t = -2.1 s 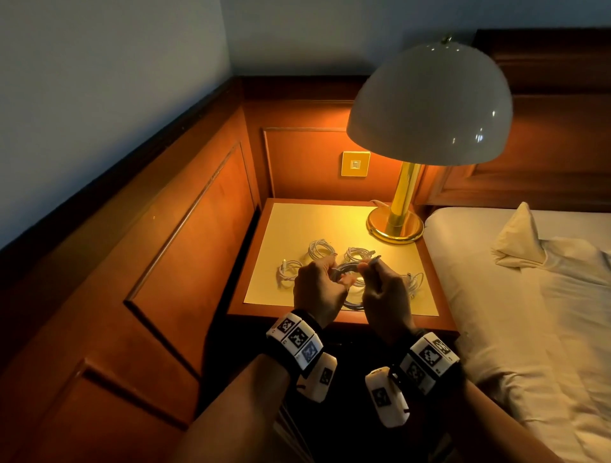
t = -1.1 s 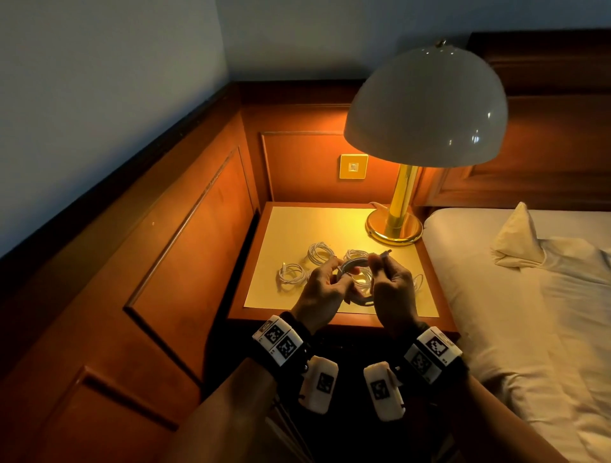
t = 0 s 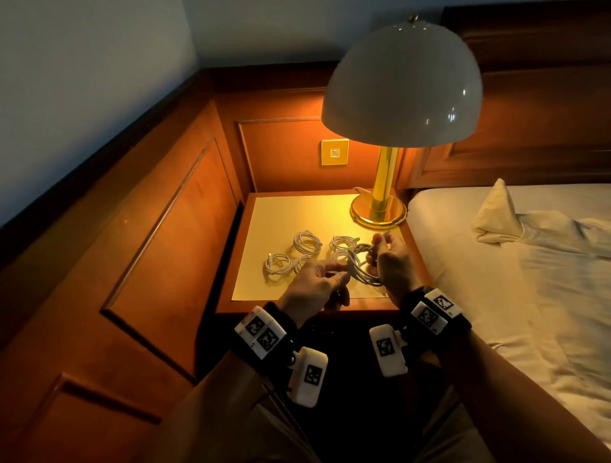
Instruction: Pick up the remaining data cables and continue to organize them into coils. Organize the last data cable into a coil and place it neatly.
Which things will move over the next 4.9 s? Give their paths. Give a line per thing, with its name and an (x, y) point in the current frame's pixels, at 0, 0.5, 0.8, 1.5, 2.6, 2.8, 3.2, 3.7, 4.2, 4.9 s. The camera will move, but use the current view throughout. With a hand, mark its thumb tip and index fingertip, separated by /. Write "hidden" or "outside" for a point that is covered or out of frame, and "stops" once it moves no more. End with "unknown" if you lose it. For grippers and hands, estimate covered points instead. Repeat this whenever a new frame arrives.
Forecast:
white data cable: (364, 264) (364, 271) (361, 275) (385, 244) (396, 243) (396, 243) (396, 243) (393, 242) (404, 235) (372, 270)
left hand: (347, 273)/(357, 274) (348, 282)/(350, 290) (345, 282)/(347, 287) (310, 290)/(290, 269) (302, 309)/(286, 285) (299, 322)/(285, 293) (300, 322)/(286, 293) (306, 300)/(293, 291) (307, 266)/(304, 271) (352, 273)/(353, 277)
right hand: (377, 234)/(370, 241) (373, 244)/(372, 242) (375, 248)/(372, 250) (397, 235)/(395, 243) (352, 297)/(345, 299) (334, 352)/(335, 345) (329, 344)/(329, 343) (404, 234)/(415, 226) (424, 216)/(426, 219) (415, 227)/(399, 216)

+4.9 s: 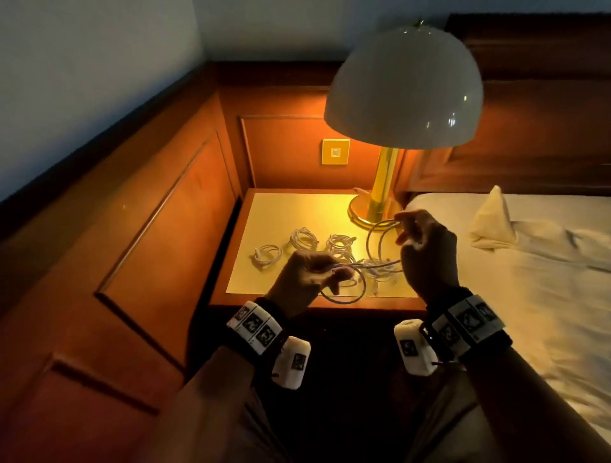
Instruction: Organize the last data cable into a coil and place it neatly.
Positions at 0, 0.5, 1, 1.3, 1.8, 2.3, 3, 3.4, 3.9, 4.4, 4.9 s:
white data cable: (368, 264) (314, 314) (327, 303) (324, 301) (332, 300) (332, 293) (304, 298) (309, 303) (326, 307) (318, 301) (298, 299)
left hand: (347, 269)/(348, 272) (316, 287)/(318, 287) (298, 292)/(296, 300) (296, 291)/(308, 262) (319, 287)/(310, 283) (317, 278)/(323, 269) (299, 264)/(302, 263) (308, 276)/(320, 302) (324, 275)/(333, 275) (299, 251)/(307, 277) (317, 246)/(341, 271)
right hand: (412, 226)/(397, 215) (325, 291)/(321, 283) (357, 278)/(356, 285) (351, 281)/(349, 284) (368, 276)/(359, 275) (358, 272)/(353, 270) (335, 289)/(332, 282) (367, 267)/(361, 255) (343, 262)/(345, 247) (322, 294)/(317, 292) (315, 293)/(311, 300)

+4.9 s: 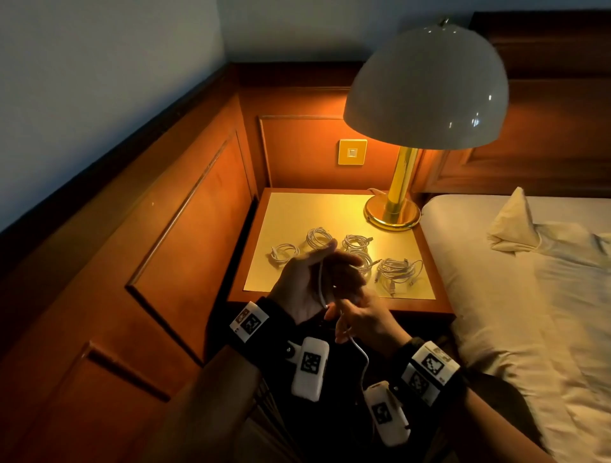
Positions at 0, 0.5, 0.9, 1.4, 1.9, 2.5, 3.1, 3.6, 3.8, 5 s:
white data cable: (325, 296) (351, 376) (338, 281) (315, 275) (339, 286) (336, 290) (353, 306) (328, 278) (320, 286) (337, 292)
left hand: (339, 245)/(364, 270) (339, 271)/(344, 284) (344, 258)/(362, 280) (320, 227)/(331, 213) (350, 262)/(373, 298) (349, 251)/(365, 256) (353, 264)/(352, 317) (313, 226)/(345, 232) (334, 243)/(346, 250) (353, 268)/(366, 290)
right hand: (335, 292)/(331, 299) (336, 308)/(339, 306) (349, 267)/(353, 263) (330, 295)/(322, 291) (348, 278)/(355, 270) (336, 326)/(330, 324) (357, 285)/(357, 283) (332, 320)/(328, 317) (332, 318)/(324, 318) (340, 288)/(335, 290)

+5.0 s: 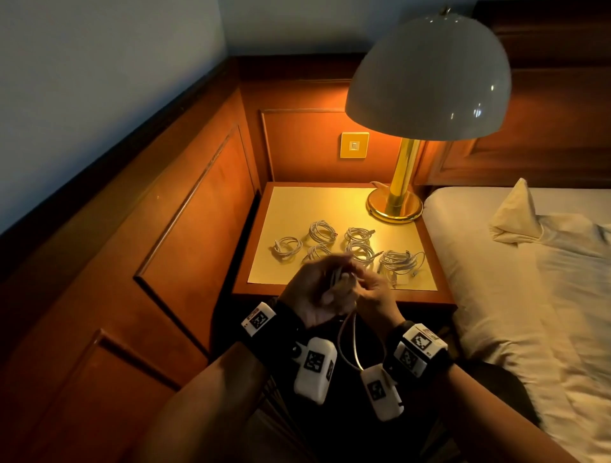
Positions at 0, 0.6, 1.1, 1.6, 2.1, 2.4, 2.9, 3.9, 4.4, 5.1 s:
white data cable: (339, 282) (339, 291) (336, 289) (333, 276) (329, 261) (335, 256) (334, 270) (334, 269) (343, 288) (347, 280)
left hand: (355, 258)/(367, 279) (345, 260)/(344, 278) (342, 250)/(343, 273) (336, 252)/(336, 277) (327, 223)/(340, 242) (345, 238)/(352, 256) (347, 251)/(340, 287) (345, 242)/(345, 266) (343, 225)/(363, 270) (337, 249)/(354, 261)
right hand: (342, 278)/(337, 280) (340, 295)/(336, 293) (338, 280)/(336, 275) (342, 269)/(347, 265) (344, 285)/(330, 274) (335, 303)/(316, 287) (351, 261)/(354, 257) (330, 290)/(322, 286) (346, 260)/(351, 260) (358, 253)/(359, 249)

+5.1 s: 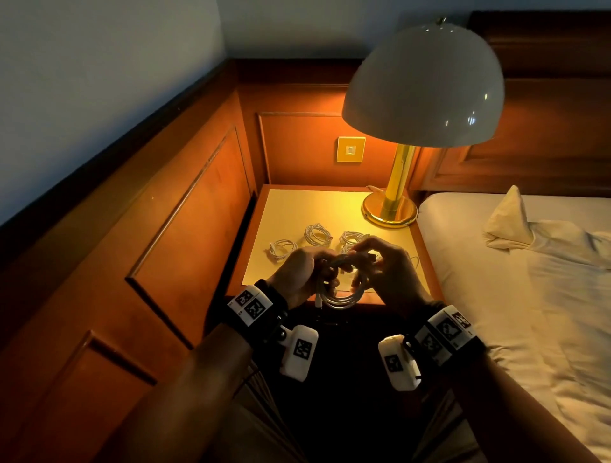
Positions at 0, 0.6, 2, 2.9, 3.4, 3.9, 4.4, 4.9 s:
white data cable: (341, 284) (338, 279) (336, 280) (343, 268) (347, 265) (356, 269) (353, 272) (365, 264)
left hand: (332, 253)/(348, 265) (335, 243)/(344, 261) (332, 236)/(342, 257) (333, 244)/(332, 242) (339, 253)/(334, 254) (351, 265)/(348, 253) (348, 267)/(354, 278) (353, 277)/(366, 273)
right hand: (352, 257)/(354, 254) (353, 252)/(350, 249) (341, 261)/(337, 249) (351, 254)/(350, 244) (364, 237)/(358, 238) (370, 243)/(363, 246) (369, 244)/(357, 246) (376, 232)/(374, 234)

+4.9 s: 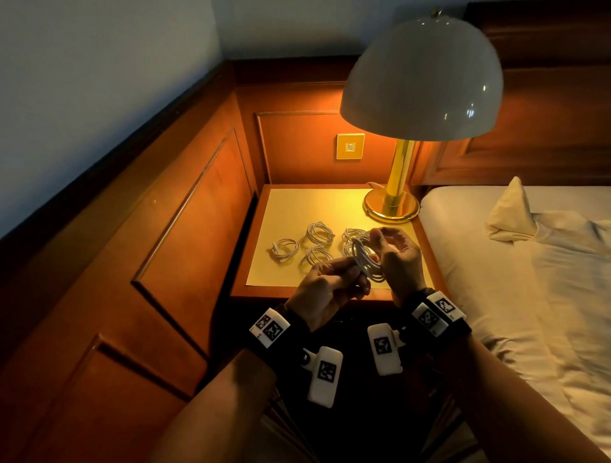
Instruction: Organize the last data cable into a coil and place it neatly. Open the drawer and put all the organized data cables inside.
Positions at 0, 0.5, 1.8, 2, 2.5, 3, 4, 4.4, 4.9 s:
white data cable: (368, 260) (361, 257) (365, 276) (376, 275) (371, 279) (379, 269) (396, 242) stops
left hand: (356, 273)/(369, 269) (354, 279)/(360, 279) (343, 278)/(349, 277) (351, 281)/(358, 278) (344, 281)/(355, 282) (356, 272)/(361, 277) (371, 304)/(360, 280) (351, 308)/(345, 285) (304, 317)/(297, 287)
right hand: (378, 228)/(376, 230) (359, 241)/(368, 235) (384, 247)/(386, 245) (390, 257)/(388, 247) (387, 263)/(390, 262) (392, 258)/(386, 254) (398, 233)/(414, 244) (396, 230)/(392, 235) (347, 339)/(344, 341)

